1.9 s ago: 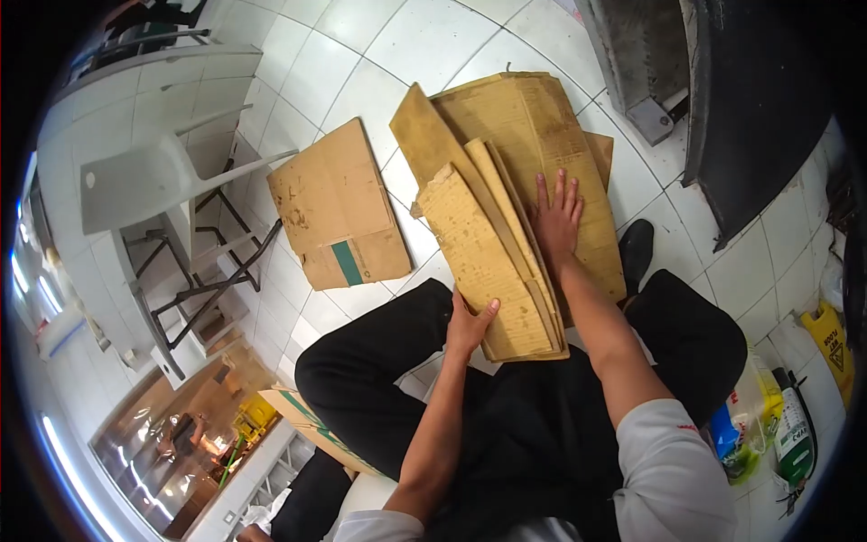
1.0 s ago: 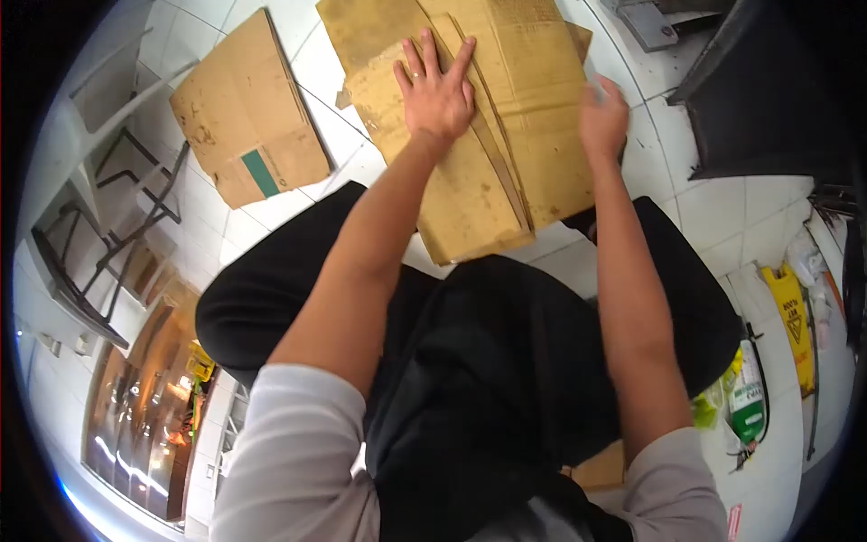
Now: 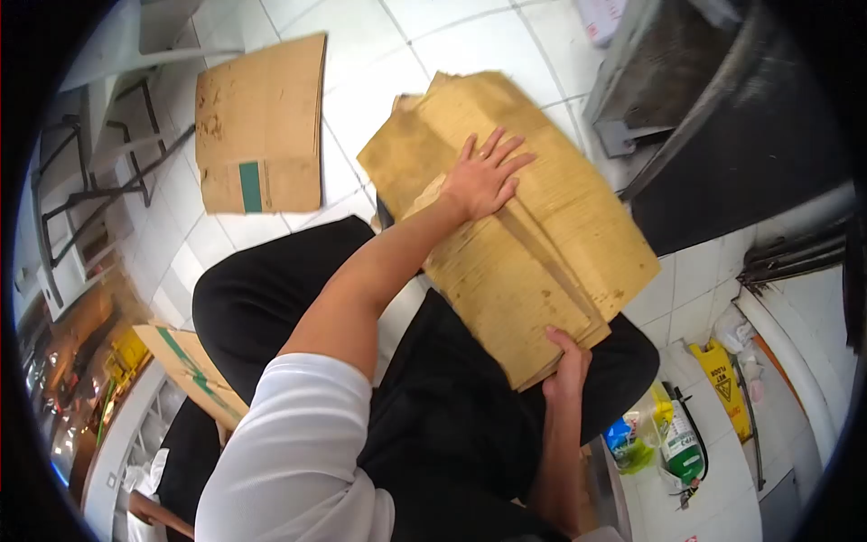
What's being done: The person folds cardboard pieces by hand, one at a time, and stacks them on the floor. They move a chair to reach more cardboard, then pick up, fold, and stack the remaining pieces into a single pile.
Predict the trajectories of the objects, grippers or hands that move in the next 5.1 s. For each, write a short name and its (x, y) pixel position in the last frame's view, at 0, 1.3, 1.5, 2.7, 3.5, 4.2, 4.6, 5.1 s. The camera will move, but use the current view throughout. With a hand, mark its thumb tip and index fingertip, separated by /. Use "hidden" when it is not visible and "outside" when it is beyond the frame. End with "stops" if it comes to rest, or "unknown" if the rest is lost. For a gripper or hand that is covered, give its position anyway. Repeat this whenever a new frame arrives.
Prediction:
yellowish flattened cardboard box: (508, 224) (459, 148) (463, 128) (435, 138) (477, 185) (456, 175) (457, 177) (444, 173)
left hand: (515, 176)/(530, 149) (506, 138)/(497, 106) (487, 122)/(477, 97) (374, 132)/(354, 127) (424, 210)/(374, 181) (399, 221)/(372, 211) (403, 227)/(384, 226) (402, 226)/(378, 214)
right hand: (553, 327)/(560, 314) (477, 100)/(539, 98) (469, 89)/(533, 88) (460, 126)/(499, 122) (519, 207)/(517, 211) (424, 265)/(417, 212) (401, 244)/(404, 206) (396, 259)/(420, 216)

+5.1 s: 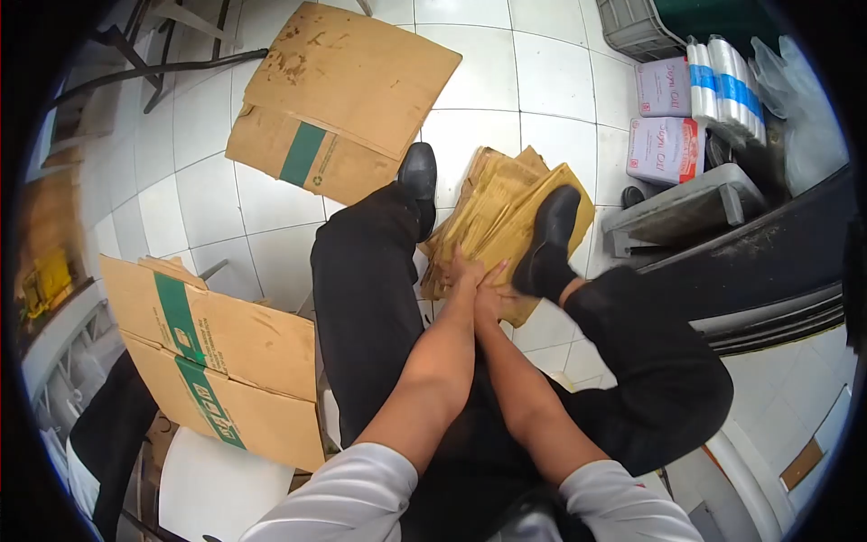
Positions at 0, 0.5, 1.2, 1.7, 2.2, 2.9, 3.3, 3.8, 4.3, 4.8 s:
yellowish flattened cardboard box: (526, 233) (518, 229) (507, 235) stops
stained brown cardboard with short green stripe: (345, 106) (345, 106) (345, 106) (345, 106) (345, 106) (345, 106) (345, 106) (345, 106) (341, 106) (326, 81)
left hand: (482, 261)/(453, 242) (472, 255)/(454, 234) (392, 268)/(370, 246) (324, 416)/(316, 374) (338, 327)/(325, 297) (315, 238)/(314, 240) (310, 244)/(316, 249) (323, 235)/(328, 246) (312, 222)/(320, 231) (350, 231)/(344, 235)
right hand: (465, 287)/(503, 259) (468, 273)/(501, 260) (636, 222)/(616, 183) (528, 197)/(518, 180) (426, 254)/(414, 244) (336, 221)/(319, 244) (392, 248)/(389, 247) (376, 240)/(378, 246) (388, 128)/(384, 136) (377, 86)/(370, 82)

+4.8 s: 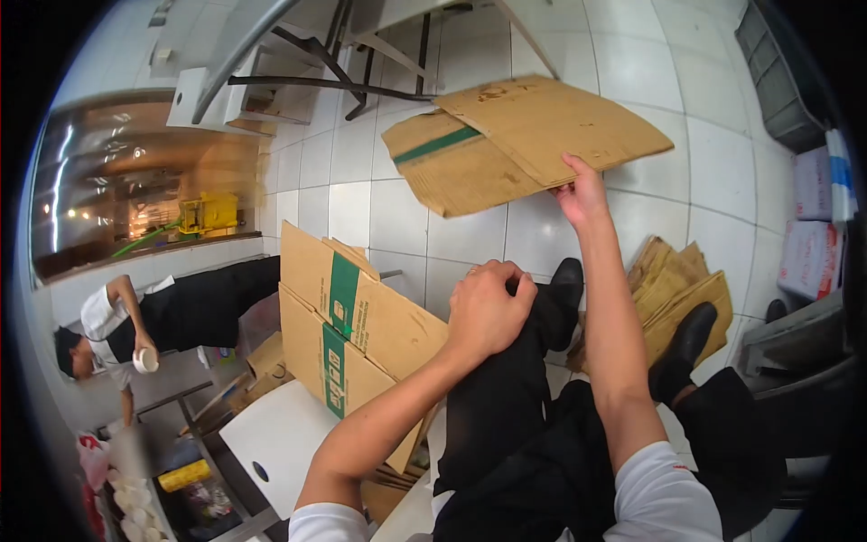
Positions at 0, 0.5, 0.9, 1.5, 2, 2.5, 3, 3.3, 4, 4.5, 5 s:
stained brown cardboard with short green stripe: (522, 140) (700, 415) hidden (593, 498) outside outside (714, 521) (702, 431) hidden hidden (707, 494)
left hand: (524, 277)/(518, 280) (425, 247)/(454, 223) (772, 401)/(777, 240) (392, 270)/(465, 231) (216, 417)/(229, 374) (342, 386)/(355, 311) (441, 314)/(460, 246) (519, 384)/(522, 303) (517, 198)/(492, 150) (387, 111)/(610, 56) (397, 319)/(569, 135)
right hand: (566, 153)/(560, 149) (760, 395)/(763, 356) unknown

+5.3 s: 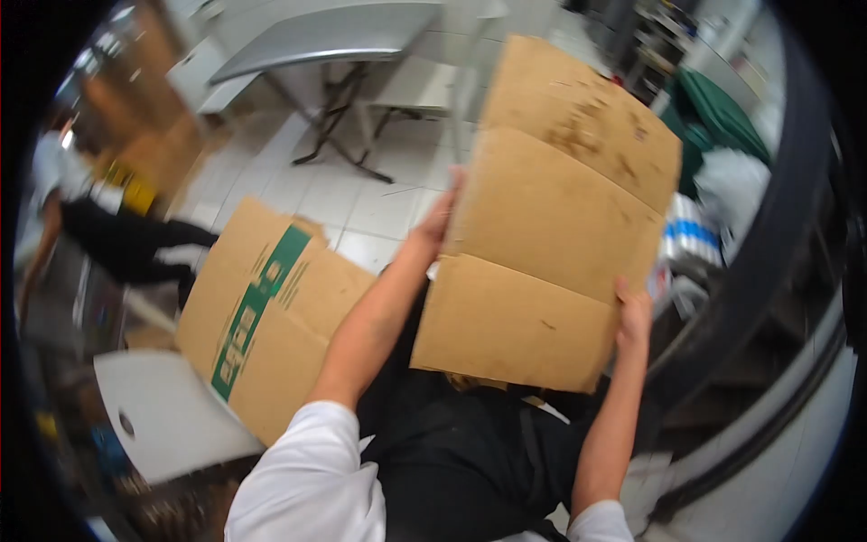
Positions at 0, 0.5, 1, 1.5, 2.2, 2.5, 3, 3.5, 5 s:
stained brown cardboard with short green stripe: (555, 224) (545, 230) (605, 218) (561, 239) (631, 215) (626, 240) (639, 258) (584, 250) (573, 335)
left hand: (446, 177)/(487, 189) (491, 220)/(509, 206) (538, 158)/(542, 165) (530, 241)/(564, 247) (521, 153)/(533, 161) (552, 160)/(555, 166) (598, 198)/(598, 221) (602, 242)/(619, 255) (540, 303)/(539, 315)
right hand: (621, 278)/(624, 267) (603, 280)/(599, 269) (660, 277)/(653, 258) (588, 260)/(574, 248) (696, 288)/(687, 269) (696, 289)/(686, 280) (669, 289)/(651, 275) (633, 268)/(621, 264) (624, 392)/(629, 386)

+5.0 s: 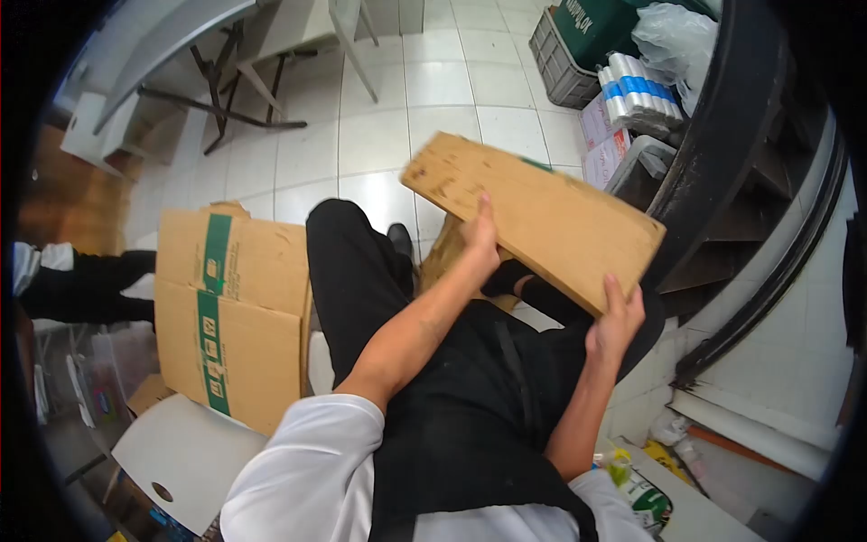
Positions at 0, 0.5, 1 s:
stained brown cardboard with short green stripe: (535, 220) (583, 247) (524, 241)
left hand: (488, 194)/(492, 208) (534, 227)/(530, 210) (511, 234)/(502, 212)
right hand: (612, 274)/(617, 265) (683, 269)/(683, 255) (614, 230)/(612, 226)

